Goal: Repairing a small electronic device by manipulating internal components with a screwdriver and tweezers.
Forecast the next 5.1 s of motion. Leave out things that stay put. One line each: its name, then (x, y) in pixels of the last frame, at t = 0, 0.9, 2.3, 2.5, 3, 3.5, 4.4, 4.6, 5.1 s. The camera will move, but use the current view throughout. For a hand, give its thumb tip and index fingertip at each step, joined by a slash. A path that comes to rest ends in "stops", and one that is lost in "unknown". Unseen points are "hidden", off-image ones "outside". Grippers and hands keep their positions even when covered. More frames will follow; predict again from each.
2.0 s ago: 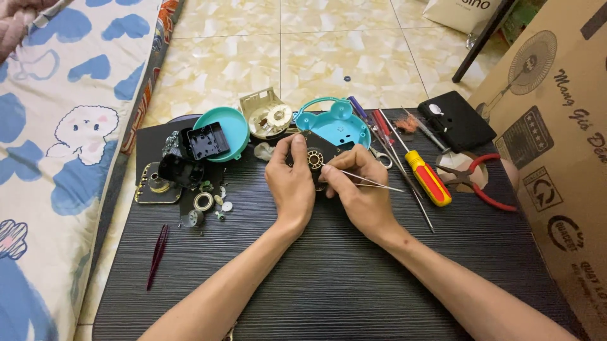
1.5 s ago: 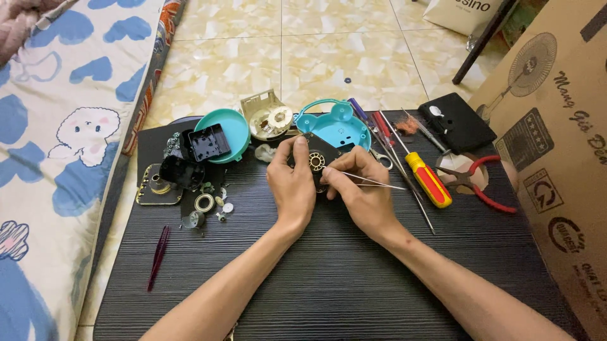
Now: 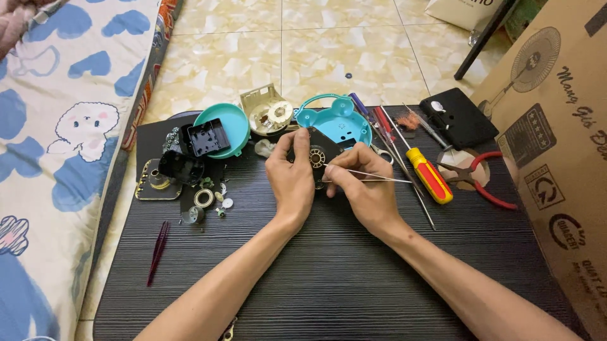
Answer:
black square plate with gold ring: (317, 157) (317, 158) (317, 157) (317, 158) (317, 158) (317, 145) (326, 149) (333, 148) (319, 162)
silver metal tweezers: (368, 175) (365, 179) (364, 180) (365, 180) (365, 177) (366, 179) (375, 175) (382, 173) (378, 182)
left hand: (305, 132)/(313, 135) (304, 132)/(313, 137) (302, 133)/(310, 136) (302, 134)/(310, 137) (302, 135)/(307, 138) (302, 137)/(287, 116) (307, 139)/(316, 122) (316, 142)/(315, 137) (300, 144)/(310, 130)
right hand: (327, 169)/(332, 172) (326, 170)/(330, 172) (325, 169)/(330, 173) (325, 169)/(331, 173) (324, 168)/(333, 170) (326, 164)/(336, 166) (330, 162)/(337, 162) (342, 154)/(349, 156) (342, 156)/(353, 158)

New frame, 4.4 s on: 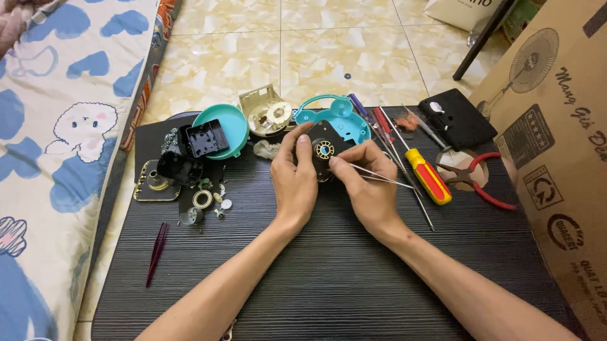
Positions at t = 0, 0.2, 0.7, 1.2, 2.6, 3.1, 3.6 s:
black square plate with gold ring: (324, 150) (331, 149) (317, 163) (326, 185) stops
silver metal tweezers: (374, 175) (381, 173) (377, 182) (375, 198) (339, 196) (337, 195) (344, 202)
left hand: (306, 140)/(315, 122) (315, 142)/(314, 137) (299, 145)/(309, 130) (325, 152)/(328, 148) (337, 160)/(340, 176) (336, 160)/(333, 176) (344, 166)/(336, 184)
right hand: (329, 162)/(336, 162) (341, 154)/(348, 156) (341, 156)/(352, 158) (343, 162)/(348, 162) (380, 303)/(391, 306) outside (563, 334)/(557, 330)

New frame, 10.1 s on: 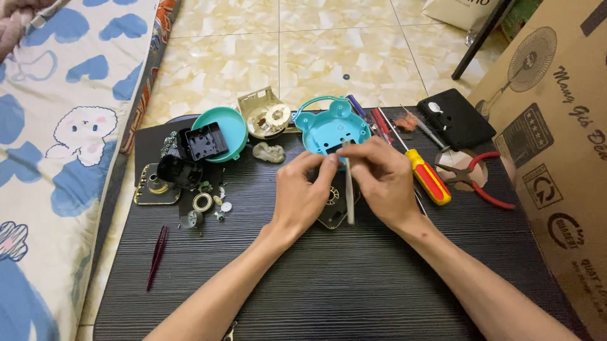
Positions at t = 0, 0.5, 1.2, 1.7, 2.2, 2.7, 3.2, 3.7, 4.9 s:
black square plate with gold ring: (332, 197) (317, 171) (324, 159) (324, 163) (327, 163) (327, 162) (326, 164) stops
silver metal tweezers: (349, 188) (363, 162) (386, 173) (381, 178) (383, 173) (381, 175) (382, 172) (378, 177) (373, 180)
left hand: (330, 158)/(336, 174) (302, 157)/(310, 140) (319, 135)/(314, 127) (327, 144)/(308, 131) (330, 143)/(325, 137) (329, 141)/(323, 133) (332, 146)/(326, 138) (325, 146)/(320, 139) (326, 136)/(310, 137)
right hand: (352, 160)/(338, 156) (358, 163)/(363, 138) (358, 153)/(360, 145) (346, 168)/(350, 159) (345, 169)/(349, 163) (340, 171)/(348, 164) (343, 169)/(350, 165) (336, 171)/(343, 167) (334, 174)/(340, 169)

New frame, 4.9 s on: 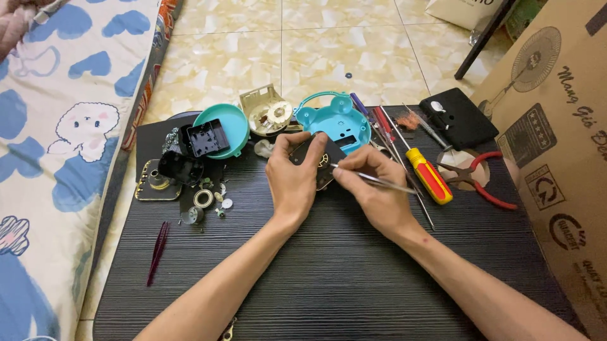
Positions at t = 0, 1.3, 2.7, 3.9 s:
right hand: (335, 172)/(341, 167) (340, 169)/(349, 165) (343, 168)/(349, 162) (342, 165)/(356, 168)

